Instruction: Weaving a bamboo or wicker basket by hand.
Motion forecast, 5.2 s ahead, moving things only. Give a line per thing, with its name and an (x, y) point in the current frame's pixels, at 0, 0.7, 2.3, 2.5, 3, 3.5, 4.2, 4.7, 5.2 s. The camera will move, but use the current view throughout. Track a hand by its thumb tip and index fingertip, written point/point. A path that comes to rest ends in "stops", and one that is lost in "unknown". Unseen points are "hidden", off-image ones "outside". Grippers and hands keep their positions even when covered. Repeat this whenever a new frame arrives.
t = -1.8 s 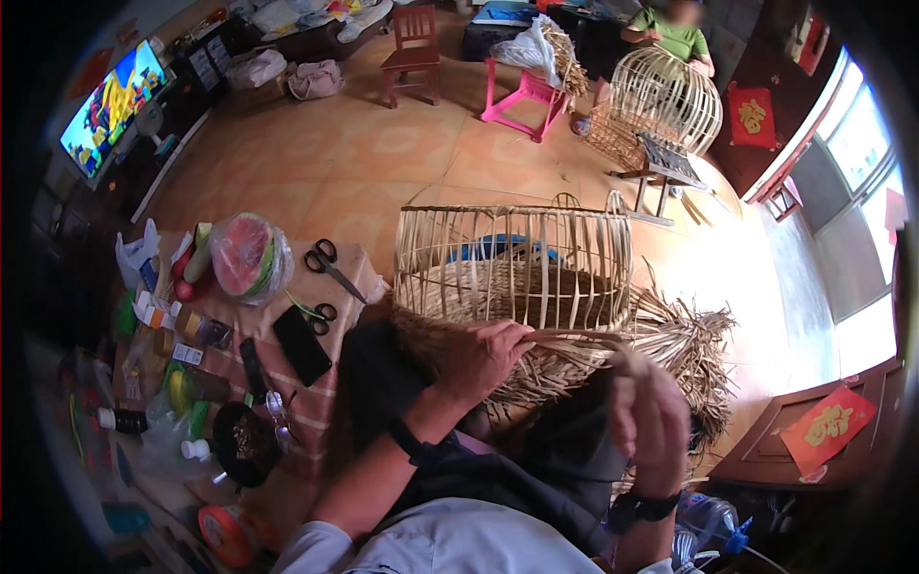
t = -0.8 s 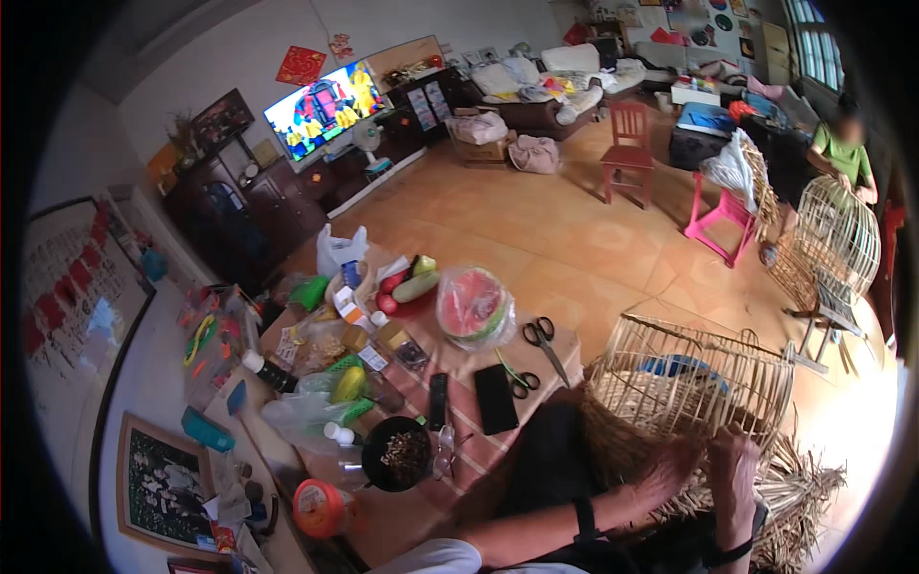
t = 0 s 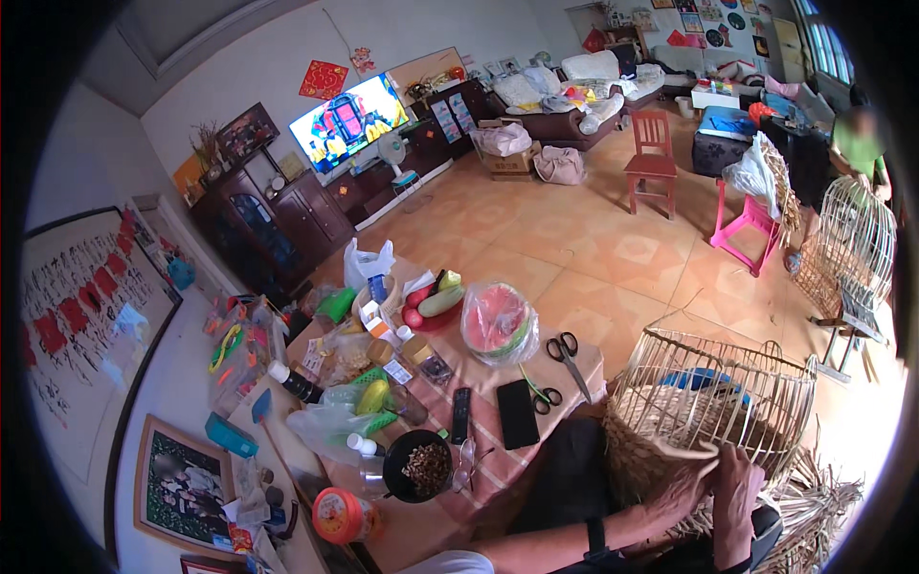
left hand: (704, 484)/(714, 469) (707, 482)/(713, 465) (700, 488)/(723, 464) (702, 493)/(722, 465) (708, 485)/(719, 473) (708, 490)/(723, 472) (716, 478)/(724, 463) (712, 486)/(724, 453) (711, 482)/(721, 469)
right hand: (724, 460)/(724, 457) (738, 475)/(752, 467) (721, 524)/(706, 531) (754, 514)/(735, 519) (715, 514)/(732, 487) (721, 516)/(721, 501) (730, 461)/(735, 460) (750, 439)/(750, 440) (742, 467)/(748, 448)

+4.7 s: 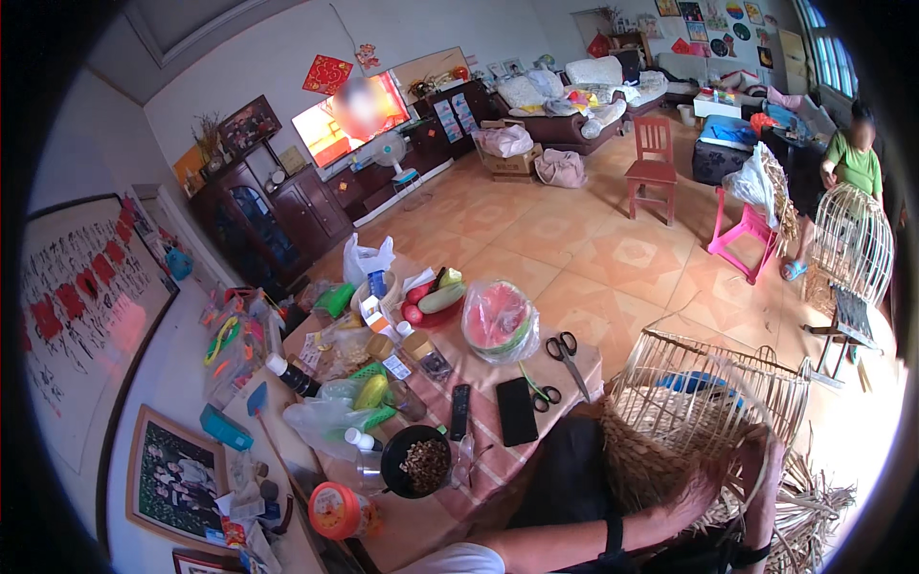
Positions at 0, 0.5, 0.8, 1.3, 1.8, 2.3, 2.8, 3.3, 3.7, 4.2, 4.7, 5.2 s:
half-woven wicker basket: (702, 425) (702, 426) (703, 427) (703, 424) (702, 422) (700, 426) (701, 424) (704, 425) (700, 423) (702, 425) (711, 433) (723, 435)
left hand: (707, 486)/(720, 454) (706, 482)/(716, 469) (707, 485)/(715, 470) (712, 486)/(713, 478) (721, 472)/(713, 468) (724, 468)/(710, 470) (729, 468)/(714, 470) (711, 482)/(696, 481) (705, 459)/(692, 457) (696, 453)/(698, 444) (685, 459)/(690, 449) (666, 438)/(672, 427)
right hand: (745, 439)/(746, 441) (737, 468)/(743, 448) (729, 467)/(741, 455) (736, 481)/(750, 480) (727, 477)/(735, 479) (760, 470)/(759, 468) (748, 467)/(742, 478) (736, 484)/(727, 499) (734, 464)/(727, 473) (775, 492)/(767, 492) (778, 558)/(771, 553) outside

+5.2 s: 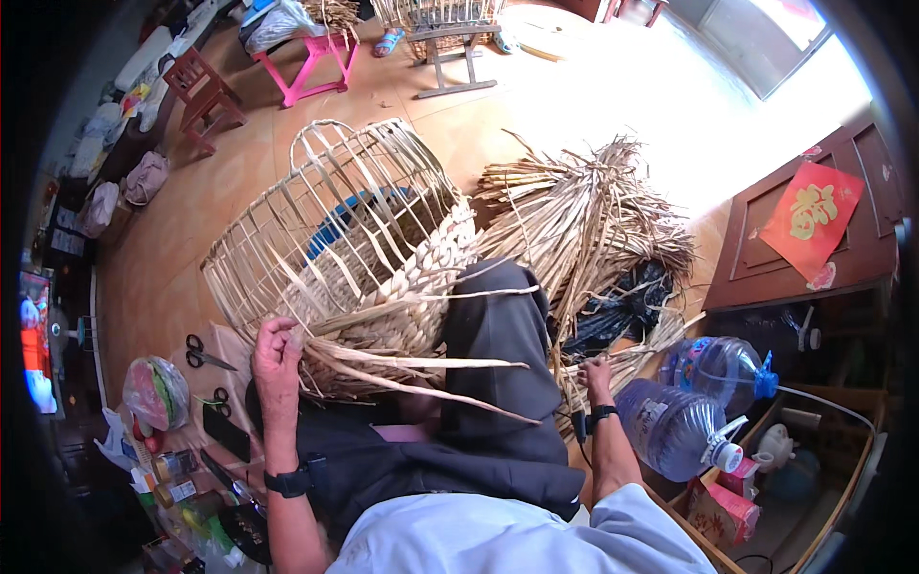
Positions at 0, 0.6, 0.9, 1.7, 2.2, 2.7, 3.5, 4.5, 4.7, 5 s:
half-woven wicker basket: (349, 265) (319, 283) (317, 278) (304, 291) (312, 287) (298, 293) (300, 293) (301, 292) (312, 288) (298, 302)
dried straw strand: (615, 362) hidden hidden hidden (556, 210) (352, 298) (349, 310) (365, 303) hidden hidden
left hand: (292, 339)/(287, 324) (319, 337)/(312, 325) (324, 330)/(321, 320) (327, 324)/(323, 318) (338, 315)/(332, 310) (328, 312)/(326, 315) (334, 312)/(322, 303) (341, 319)/(328, 314) (327, 323)/(326, 303) (314, 328)/(322, 308)
right hand: (578, 359)/(578, 356) (479, 329)/(483, 322) (531, 320)/(535, 312) (612, 278)/(616, 269) (569, 243)/(565, 220) (371, 298)/(357, 287) (355, 310)/(350, 305) (368, 301)/(369, 294) (407, 329)/(397, 322) (403, 328)/(396, 296)

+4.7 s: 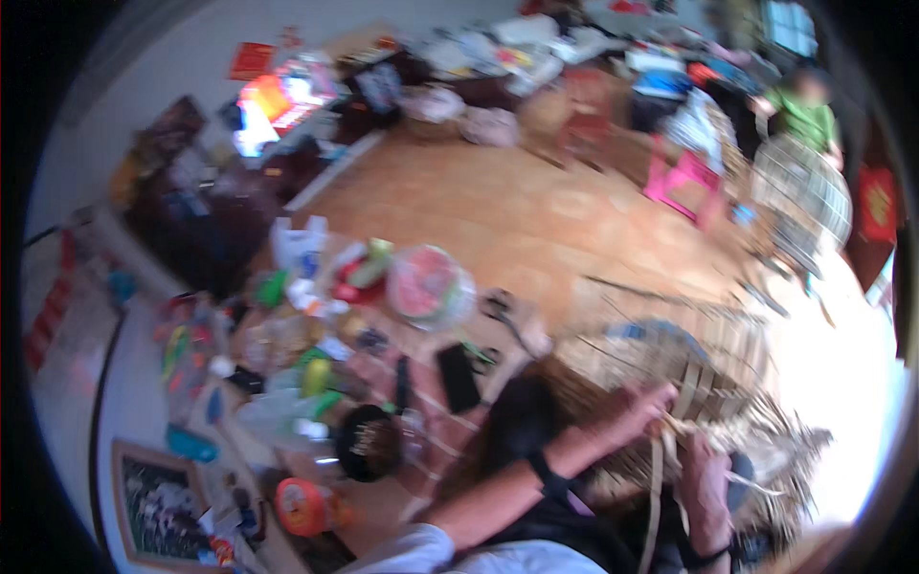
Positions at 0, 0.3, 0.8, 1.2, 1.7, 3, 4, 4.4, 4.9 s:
left hand: (656, 406)/(669, 395) (650, 401)/(664, 395) (643, 402)/(661, 399) (656, 409)/(665, 403) (653, 427)/(663, 409) (660, 426)/(662, 403) (658, 428)/(672, 408) (664, 434)/(677, 401) (667, 420)/(679, 400)
right hand: (686, 451)/(688, 443) (707, 451)/(727, 432) (602, 500)/(615, 501) (676, 471)/(677, 462) (688, 441)/(676, 439) (680, 403)/(681, 396) (692, 423)/(701, 415) (710, 416)/(716, 409) (686, 416)/(693, 419)

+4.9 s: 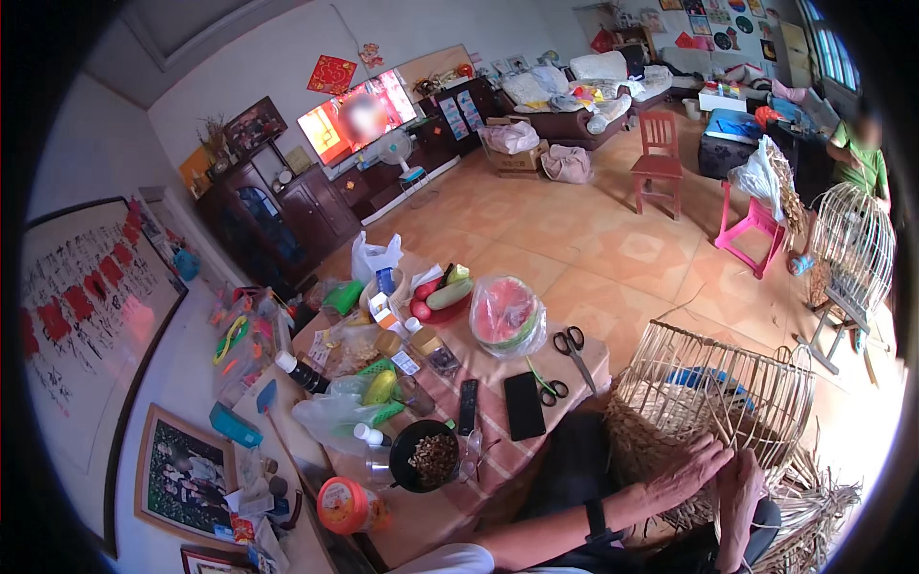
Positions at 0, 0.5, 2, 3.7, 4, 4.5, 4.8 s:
half-woven wicker basket: (707, 419) (703, 417) (721, 431) (704, 421) stops
left hand: (711, 465)/(725, 446) (715, 463)/(725, 454) (715, 477)/(731, 466) (700, 482)/(712, 464) (702, 475)/(712, 462) (701, 486)/(714, 465) (703, 486)/(716, 462)
right hand: (728, 463)/(734, 467) (751, 476)/(748, 479) (728, 517)/(727, 508) (732, 451)/(738, 459) (734, 449)/(736, 454) (732, 457)/(735, 448) (737, 462)/(746, 449)

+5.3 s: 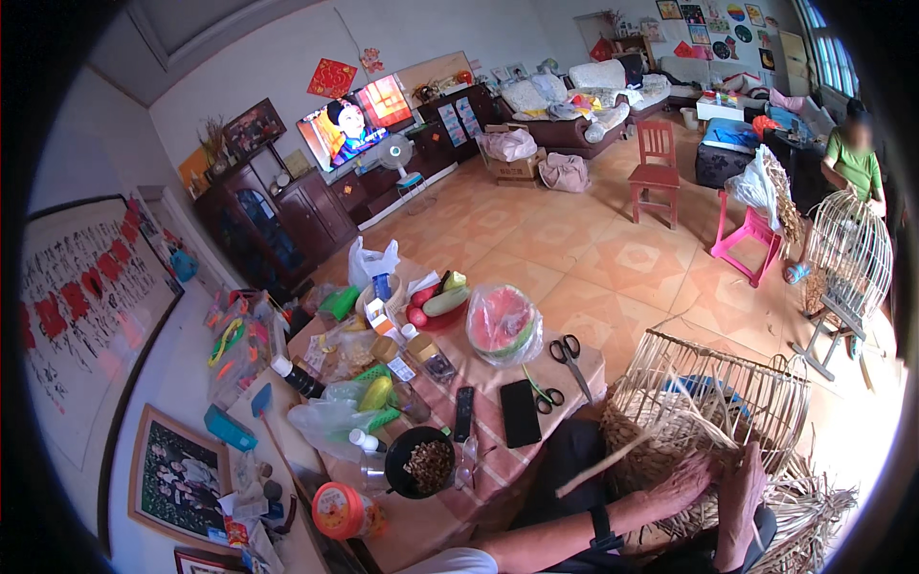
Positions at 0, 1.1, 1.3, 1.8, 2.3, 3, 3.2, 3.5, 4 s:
left hand: (703, 487)/(716, 467) (722, 469)/(714, 469) (724, 469)/(720, 467) (721, 466)/(725, 457) (702, 464)/(707, 459) (690, 468)/(702, 453) (688, 467)/(699, 455) stops
right hand: (736, 462)/(745, 457) (755, 483)/(750, 480) (739, 494)/(740, 490) (773, 464)/(772, 462) (759, 473)/(755, 474) (727, 483)/(725, 483) (742, 486)/(730, 496) (730, 506)/(719, 507) (764, 537)/(753, 532)

